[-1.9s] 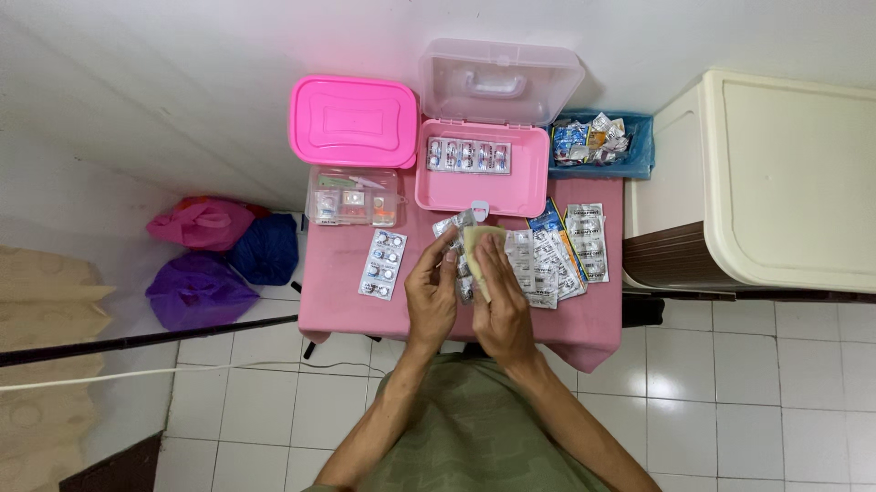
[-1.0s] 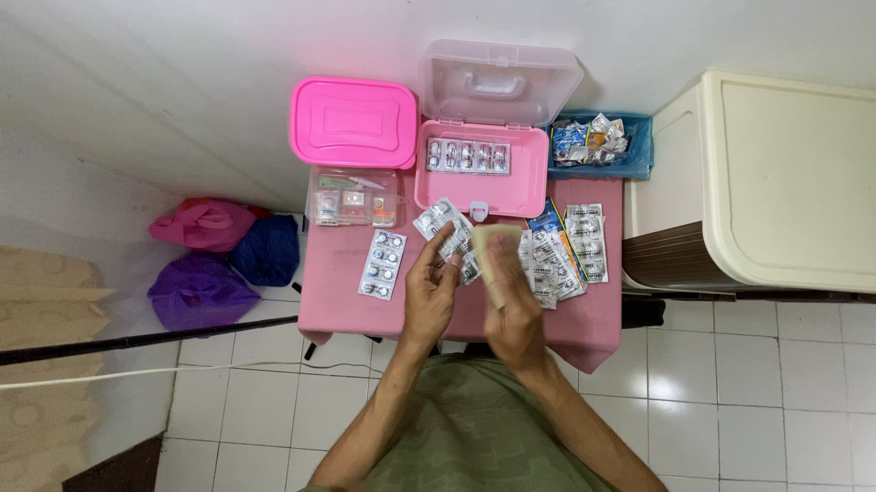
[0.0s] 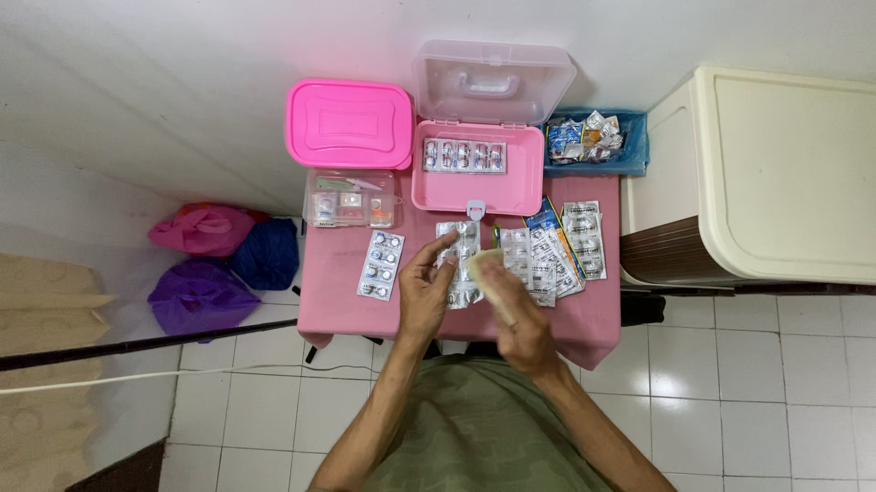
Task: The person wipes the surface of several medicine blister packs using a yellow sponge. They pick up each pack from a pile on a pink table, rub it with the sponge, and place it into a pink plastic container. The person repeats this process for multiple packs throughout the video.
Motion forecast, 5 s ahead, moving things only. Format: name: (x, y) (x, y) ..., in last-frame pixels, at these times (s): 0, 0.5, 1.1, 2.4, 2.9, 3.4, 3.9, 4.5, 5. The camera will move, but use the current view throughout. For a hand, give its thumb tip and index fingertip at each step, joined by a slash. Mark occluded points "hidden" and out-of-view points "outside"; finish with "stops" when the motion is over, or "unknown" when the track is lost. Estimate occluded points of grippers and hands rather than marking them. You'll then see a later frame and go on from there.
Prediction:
yellow sponge cloth: (490, 280) (478, 266) (473, 251) (459, 264) stops
silver blister pack: (460, 264) (454, 261) (448, 269) (420, 267) (434, 259) (483, 231) (484, 200) (461, 157) (461, 155)
left hand: (454, 258)/(453, 232) (455, 259)/(454, 230) (440, 266)/(435, 237) (407, 263)/(406, 241) (420, 252)/(414, 228) (446, 231)/(449, 231) (449, 192)/(453, 195) (484, 188)/(465, 174) (483, 185)/(461, 162)
right hand: (502, 303)/(484, 276) (474, 300)/(466, 258) (478, 274)/(478, 234) (463, 258)/(470, 236) (447, 293)/(436, 279) (511, 238)/(513, 231) (512, 202)/(512, 199) (479, 155)/(492, 147) (481, 157)/(492, 153)

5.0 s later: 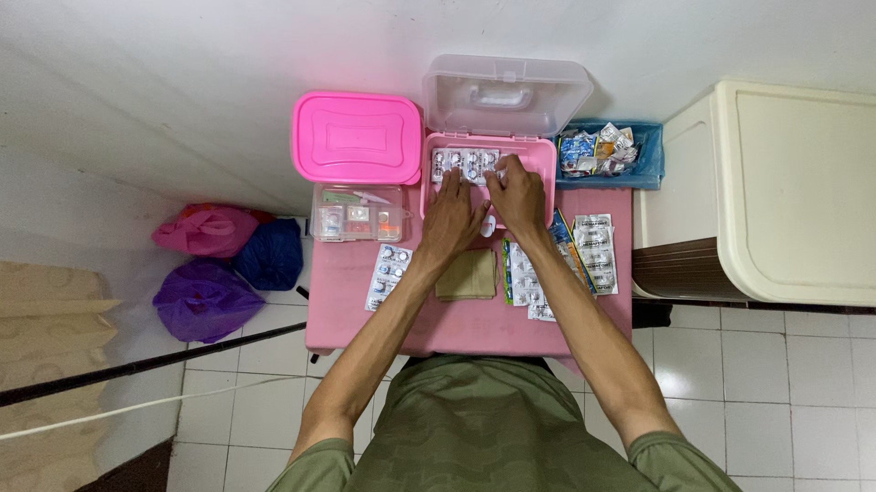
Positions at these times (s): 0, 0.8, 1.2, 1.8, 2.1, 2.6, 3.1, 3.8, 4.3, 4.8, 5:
yellow sponge cloth: (465, 273) (465, 273) (465, 273) (461, 276) (464, 276) (479, 266) (493, 276) (490, 286) (522, 286) (503, 308) (492, 282)
silver blister pack: (387, 277) (383, 282) (396, 283) (514, 269) (511, 273) (507, 278) (520, 278) (521, 286) (537, 288) (548, 277) (524, 291)
left hand: (488, 201)/(467, 177) (394, 305)/(365, 282) (387, 292)/(378, 284) (445, 278)/(429, 255) (453, 274)/(443, 263) (492, 293)/(485, 262) (505, 300)/(501, 276) (511, 297)/(486, 278) (506, 321)/(531, 280) (502, 327)/(504, 283) (495, 307)/(497, 261)
right hand: (487, 173)/(498, 169) (394, 289)/(407, 251) (392, 293)/(413, 247) (518, 275)/(519, 266) (513, 278)/(514, 266) (507, 283)/(510, 261) (521, 280)/(522, 263) (523, 274)/(512, 260) (535, 283)/(525, 256) (564, 263)/(565, 235) (535, 266)/(530, 241)

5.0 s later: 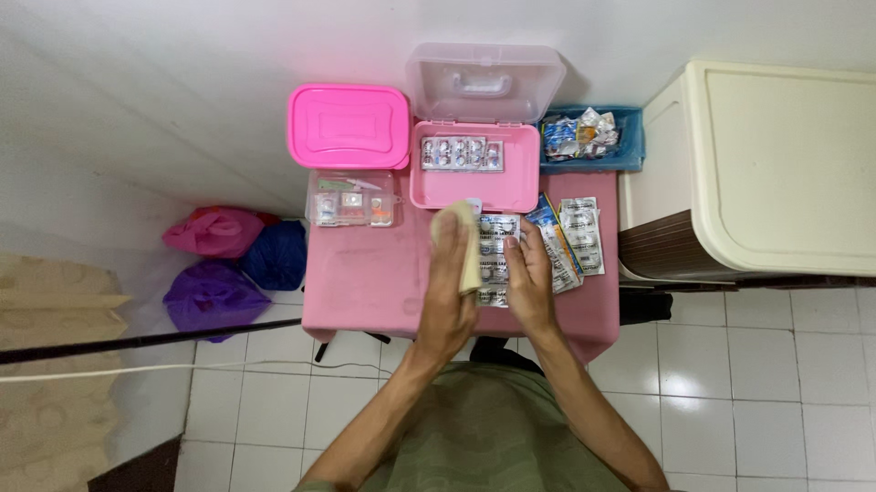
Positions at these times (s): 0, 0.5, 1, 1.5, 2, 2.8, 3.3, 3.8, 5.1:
yellow sponge cloth: (461, 246) (456, 269) (481, 253) (486, 268) (475, 260) (487, 264) (451, 252) (476, 257) (443, 227)
silver blister pack: (498, 260) (506, 257) (510, 249) (509, 254) (505, 243) (498, 235) (499, 230) (496, 233) (490, 252)
left hand: (469, 273)/(465, 226) (447, 285)/(451, 249) (486, 282)/(492, 230) (485, 301)/(493, 250) (476, 283)/(469, 238) (483, 292)/(492, 247) (448, 269)/(443, 230) (471, 285)/(476, 241) (442, 248)/(436, 205)
right hand: (507, 235)/(503, 212) (521, 234)/(521, 208) (516, 239)/(515, 212) (522, 228)/(526, 203) (515, 224)/(523, 197) (511, 224)/(521, 208) (514, 235)/(526, 202) (506, 239)/(516, 206) (503, 253)/(515, 214)

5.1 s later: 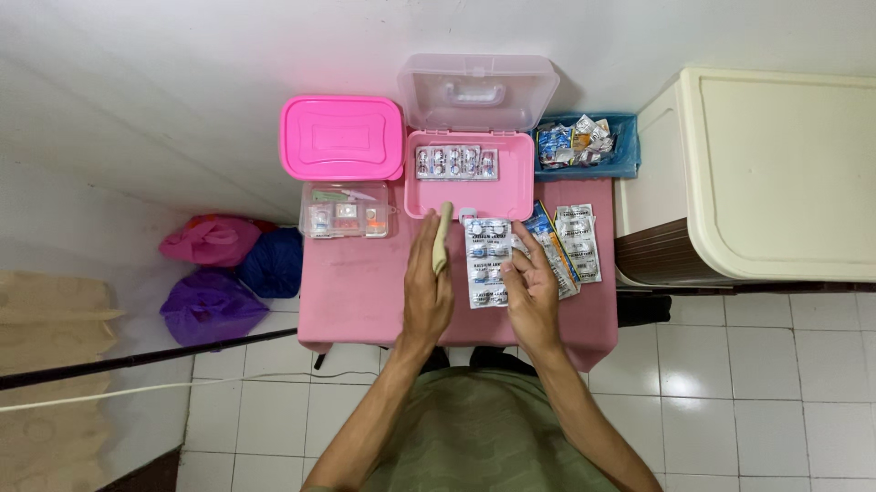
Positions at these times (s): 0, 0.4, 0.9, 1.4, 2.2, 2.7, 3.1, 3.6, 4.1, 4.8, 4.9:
yellow sponge cloth: (441, 238) (482, 274) (482, 266) (454, 257) (503, 261) (526, 243) (487, 246) (484, 249) (479, 260) (480, 263) (490, 250)
silver blister pack: (489, 262) (498, 243) (488, 241) (504, 249) (470, 268) (468, 267) (475, 283) (475, 284) (464, 271) (469, 273) (477, 278)
left hand: (440, 259)/(434, 216) (485, 309)/(498, 263) (489, 297)/(496, 252) (449, 269)/(451, 237) (449, 243)/(461, 245) (449, 248)/(459, 238) (465, 263)/(476, 251) (470, 266)/(479, 248) (456, 263)/(465, 245) (463, 265)/(474, 251) (466, 271)/(471, 250)
right hand: (502, 263)/(514, 223) (514, 247)/(529, 211) (505, 251)/(518, 215) (518, 253)/(533, 217) (503, 261)/(515, 222) (522, 260)/(526, 244) (496, 260)/(490, 224) (494, 277)/(485, 236) (478, 289)/(478, 250) (486, 287)/(484, 245) (493, 280)/(500, 241)

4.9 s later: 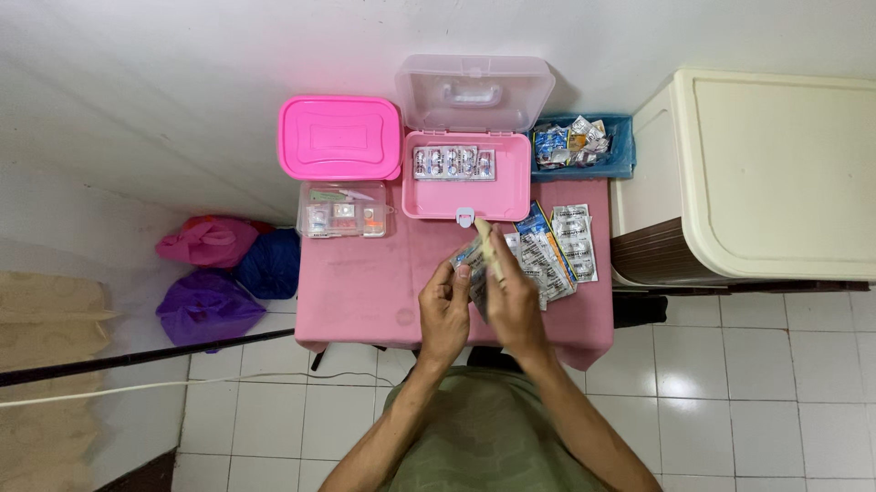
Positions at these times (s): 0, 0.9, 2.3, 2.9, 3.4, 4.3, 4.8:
yellow sponge cloth: (489, 249) (499, 246) (478, 268) (490, 253) stops
silver blister pack: (476, 276) (473, 290) (460, 270) (469, 271) (459, 257) stops
left hand: (465, 269)/(470, 249) (457, 266)/(471, 257) (447, 248)/(425, 216) (451, 255)/(444, 234) (460, 265)/(456, 237) (453, 262)/(453, 236) (467, 268)/(458, 237)
right hand: (492, 278)/(499, 239) (508, 270)/(505, 228) (489, 296)/(473, 262) (492, 278)/(493, 241) (489, 292)/(478, 253) (501, 279)/(501, 240) (495, 285)/(490, 246)

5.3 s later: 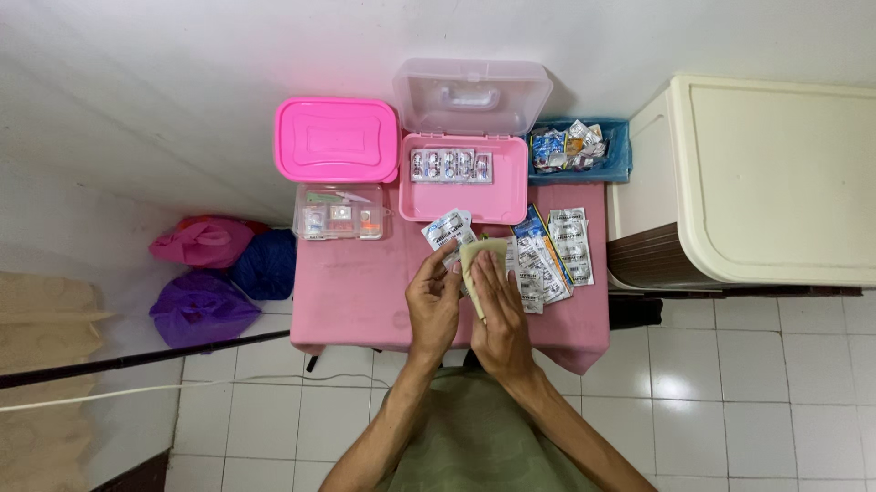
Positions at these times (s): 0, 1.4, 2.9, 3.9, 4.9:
yellow sponge cloth: (482, 272) (485, 276) (499, 264) (486, 269) (483, 247)
silver blister pack: (456, 249) (466, 244) (481, 264) (462, 269) (470, 278)
left hand: (459, 268)/(456, 241) (460, 267)/(457, 235) (480, 270)/(482, 248) (466, 272)/(460, 239) (468, 279)/(454, 237)
right hand: (486, 304)/(477, 264) (488, 312)/(472, 266) (496, 280)/(499, 247) (482, 298)/(468, 262) (490, 266)/(490, 228)

